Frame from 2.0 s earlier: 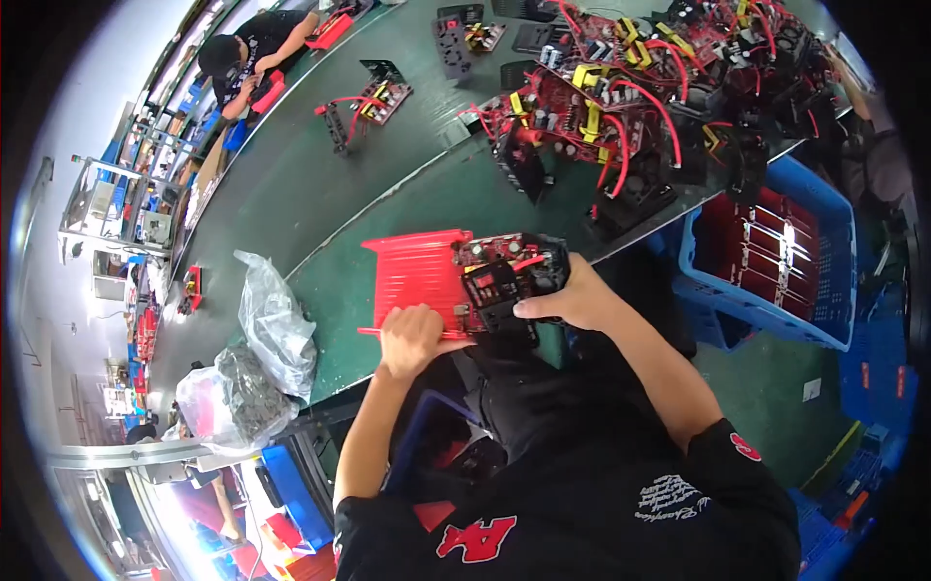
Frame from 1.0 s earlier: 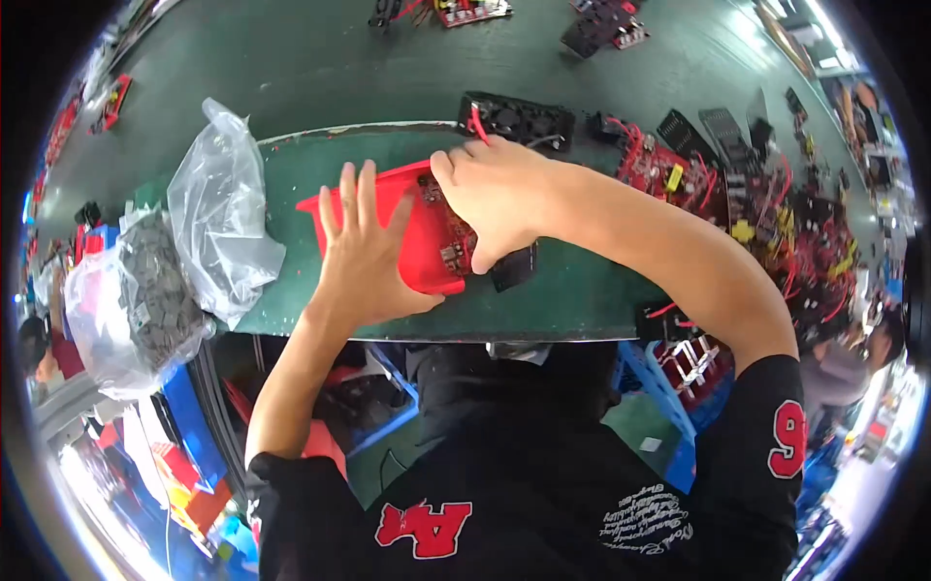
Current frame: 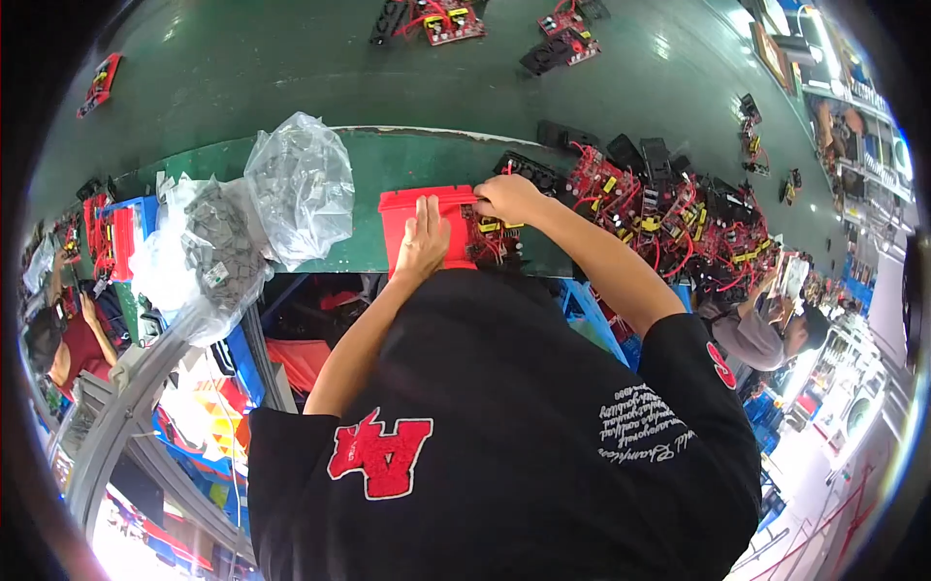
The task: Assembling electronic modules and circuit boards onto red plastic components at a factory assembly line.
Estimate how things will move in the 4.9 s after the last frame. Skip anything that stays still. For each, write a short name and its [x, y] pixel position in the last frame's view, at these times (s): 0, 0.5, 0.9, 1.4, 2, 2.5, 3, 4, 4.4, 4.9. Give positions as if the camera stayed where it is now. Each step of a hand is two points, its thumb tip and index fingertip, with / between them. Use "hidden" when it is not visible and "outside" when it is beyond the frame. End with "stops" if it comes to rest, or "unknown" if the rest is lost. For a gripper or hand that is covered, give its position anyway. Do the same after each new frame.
red ribbed housing shell: [426, 225] [435, 226] [420, 218] [440, 218] [440, 218] [440, 218] [440, 218] [386, 232] [392, 227] [408, 208]
red circuit board with black end panels: [495, 232] [504, 232] [489, 224] [534, 204] [534, 204] [534, 204] [534, 204] [439, 215] [452, 219] [463, 209]
red circuit board with black end panels: [448, 22] [448, 22] [448, 22] [402, 10] [560, 31] [670, 233] [588, 211] [571, 203] stops
red circuit board with black end panels: [570, 36] [570, 36] [570, 36] [511, 35] [679, 185] [671, 195] [642, 215] stops
left hand: [442, 231]/[439, 217] [425, 231]/[422, 222] [422, 230]/[416, 220] [356, 22]/outside outside [607, 226]/[600, 200] [532, 224]/[524, 201] [391, 190]/[366, 188] [403, 186]/[374, 185] [427, 199]/[402, 179]
right hand: [478, 210]/[485, 199] [472, 212]/[484, 206] [457, 202]/[466, 192] [492, 39]/[500, 40] [759, 187]/[744, 188] [697, 241]/[705, 250] [600, 256]/[614, 251] [432, 193]/[450, 182] [460, 184]/[457, 189] [457, 173]/[467, 174]

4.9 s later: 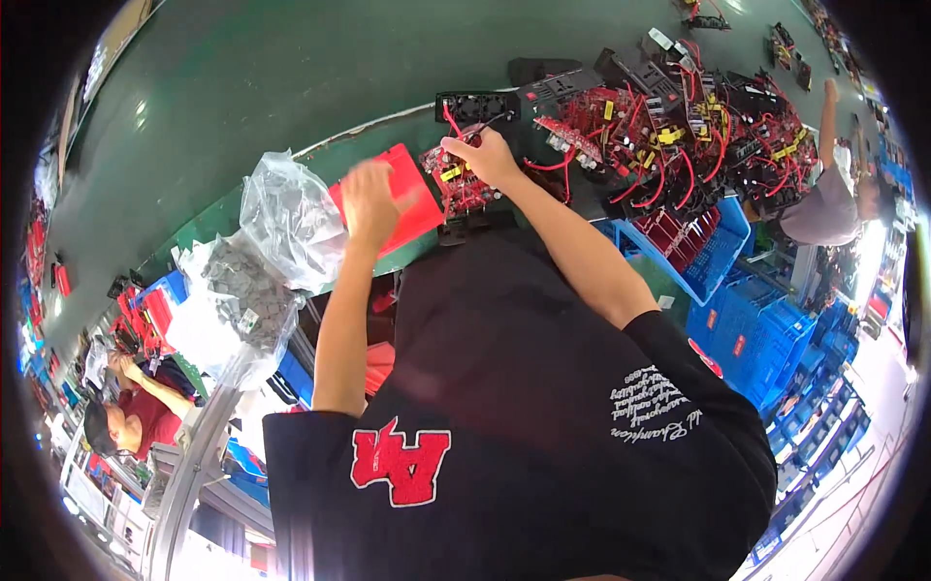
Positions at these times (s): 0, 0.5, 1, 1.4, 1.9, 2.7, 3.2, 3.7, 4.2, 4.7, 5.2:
red ribbed housing shell: [396, 200] [367, 200] [367, 200] [367, 200] [367, 200] [379, 189] [380, 192] [372, 193] [375, 190] [363, 205] [363, 205]
red circuit board with black end panels: [465, 177] [440, 165] [453, 165] [441, 153] [472, 161] [470, 153] [470, 153] [470, 153] [441, 154] [443, 159] [484, 220]
red circuit board with black end panels: [694, 7] [694, 7] [694, 7] [694, 7] [694, 7] outside [695, 140] [717, 144] [717, 144] [717, 144] hidden
left hand: [422, 181]/[391, 171] [454, 221]/[450, 210] [432, 153]/[426, 147] [443, 182]/[412, 147] [448, 189]/[448, 131] [424, 216]/[406, 193] [439, 205]/[423, 180] [445, 210]/[422, 172] [434, 198]/[399, 156] [449, 200]/[419, 176] [502, 256]/[483, 230]
right hand: [449, 144]/[460, 141] [443, 96]/[450, 87] [436, 144]/[449, 131] [460, 172]/[456, 134] [462, 121]/[484, 92] outside [755, 161]/[749, 173] [541, 181]/[550, 159] [459, 158]/[493, 90] [469, 167]/[468, 151] [529, 248]/[508, 217]

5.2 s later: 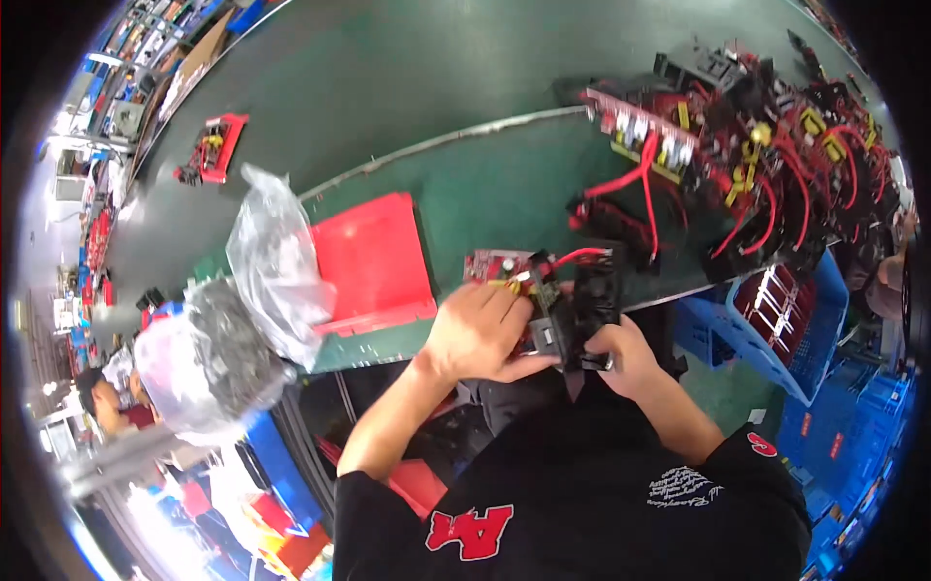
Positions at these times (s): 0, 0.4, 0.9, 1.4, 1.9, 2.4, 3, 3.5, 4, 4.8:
red ribbed housing shell: [370, 264] [370, 264] [370, 264] [383, 261] [476, 309] stops
red circuit board with black end panels: [527, 298] [571, 353] [566, 367] [569, 369] [584, 346] [568, 347] [567, 343] [561, 336] [561, 334] [551, 326]
left hand: [552, 352]/[524, 310] [580, 408]/[549, 391] [609, 423]/[595, 408] [406, 299]/[381, 194] [471, 349]/[492, 263] [471, 357]/[500, 267] [474, 354]/[501, 268] [481, 361]/[497, 265] [473, 347]/[496, 268] [477, 350]/[494, 272]
right hand: [594, 343]/[566, 300] [599, 417]/[594, 338] [627, 402]/[576, 356] [628, 425]/[589, 335] [572, 427]/[590, 349] [553, 455]/[549, 406] [562, 434]/[558, 389] [565, 431]/[569, 347] [554, 434]/[570, 354] [562, 431]/[573, 338]

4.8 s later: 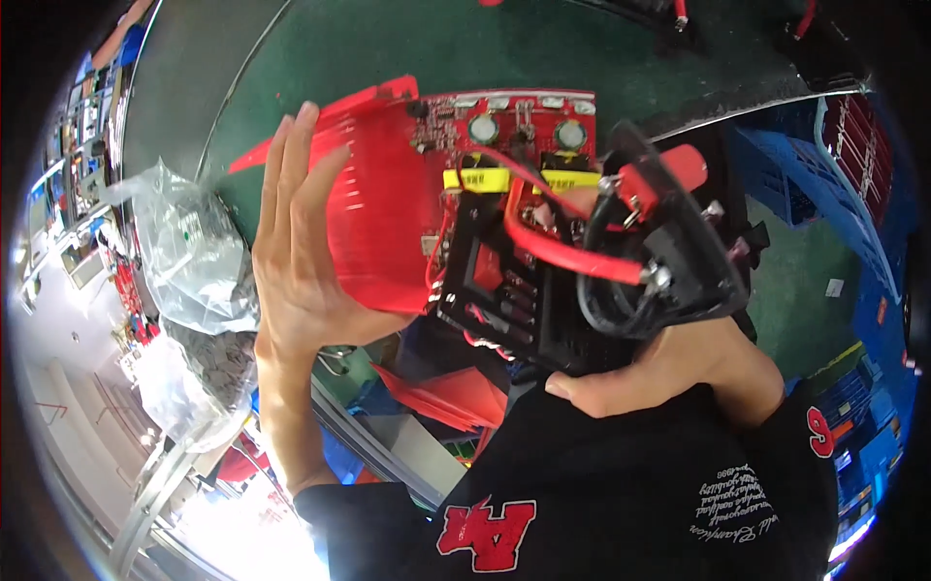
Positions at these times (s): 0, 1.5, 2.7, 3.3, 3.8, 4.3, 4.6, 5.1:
red ribbed housing shell: [375, 200] [378, 197] [354, 149] [351, 152] [378, 126] [266, 1] outside outside
red circuit board with black end panels: [506, 196] [478, 169] [433, 82] [421, 104] [382, 114] outside hidden hidden
left hand: [419, 261]/[357, 138] [415, 263]/[349, 134] [434, 210]/[374, 223] [302, 246]/[279, 252] [319, 254]/[398, 226] [208, 6]/outside outside [317, 231]/[337, 222]
right hand: [571, 383]/[564, 210] [526, 312]/[518, 161] [396, 163]/[426, 141] [394, 174]/[438, 160] [382, 131]/[436, 3] [746, 190]/[774, 147] [836, 184]/[853, 174] [809, 70]/[811, 65]

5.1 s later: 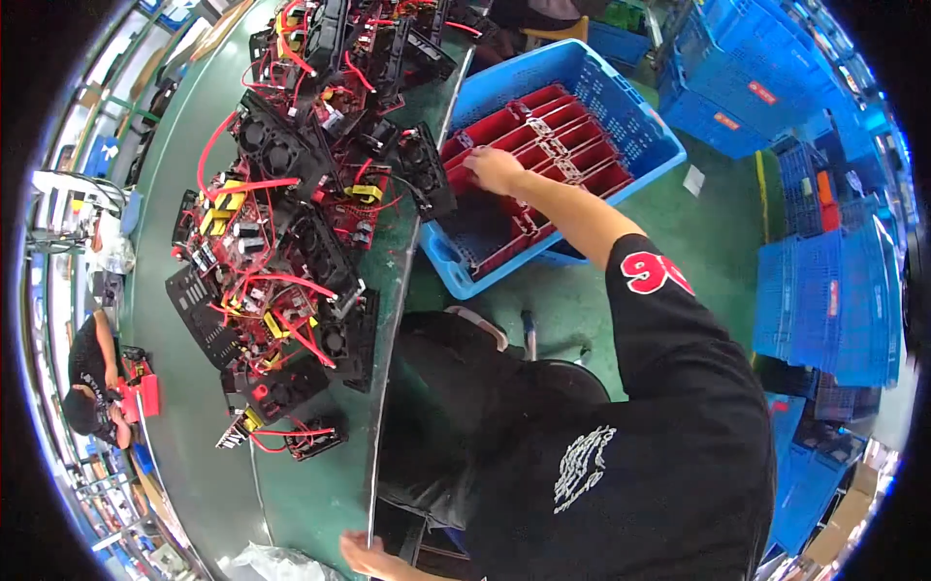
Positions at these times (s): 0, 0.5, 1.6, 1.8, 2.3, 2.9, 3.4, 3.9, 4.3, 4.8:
red ribbed housing shell: [468, 167] [513, 174] [388, 425] [391, 457] [379, 478] [288, 473] [315, 488] [356, 479] [339, 469] [301, 495]
red circuit board with black end panels: [208, 199] [208, 199] [208, 199] [208, 199] [208, 199] [208, 199] [208, 199] [200, 278] [182, 318] [251, 465]
left hand: [343, 537]/[350, 529] [382, 511]/[390, 505] [318, 507]/[331, 508] [297, 508]/[270, 509] [301, 493]/[296, 495] [301, 565]/[298, 555] [350, 513]/[327, 533] [368, 475]/[365, 504] [356, 468]/[349, 496] [288, 550]/[291, 522]
right hand: [475, 175]/[474, 165] [499, 170]/[496, 167] [411, 447]/[396, 444] [387, 460]/[379, 462] [351, 500]/[348, 501] [288, 502]/[290, 490] [257, 501]/[267, 468] [213, 357]/[182, 321] [137, 355]/[134, 335] [182, 564]/[159, 542]

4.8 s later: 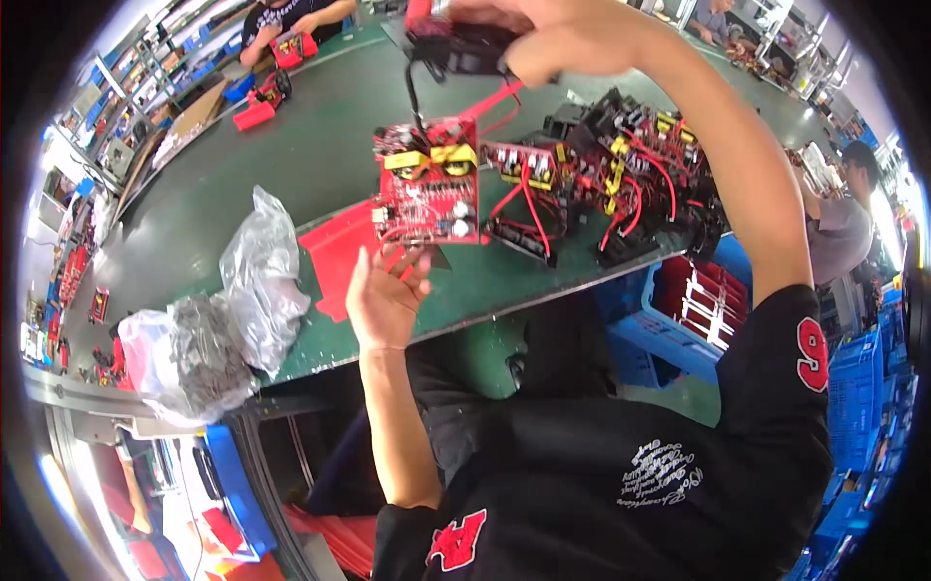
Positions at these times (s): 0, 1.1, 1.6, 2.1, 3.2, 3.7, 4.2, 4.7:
red ribbed housing shell: [346, 257] [346, 257] [346, 257] [346, 257] [347, 275] [364, 308] stops
red circuit board with black end panels: [426, 183] [474, 307] [472, 297] [472, 321] [510, 330] [480, 319] stops
left hand: [358, 248]/[401, 243] [469, 312]/[462, 309] [464, 307]/[412, 281] [426, 313]/[430, 336] [381, 284]/[374, 299] [371, 310]/[363, 280] stops
right hand: [521, 71]/[464, 43] [524, 330]/[510, 305] [463, 348]/[480, 316] [540, 345]/[507, 318] [577, 352]/[528, 309] [509, 378]/[495, 351] [505, 370]/[493, 346] [502, 371]/[491, 349]

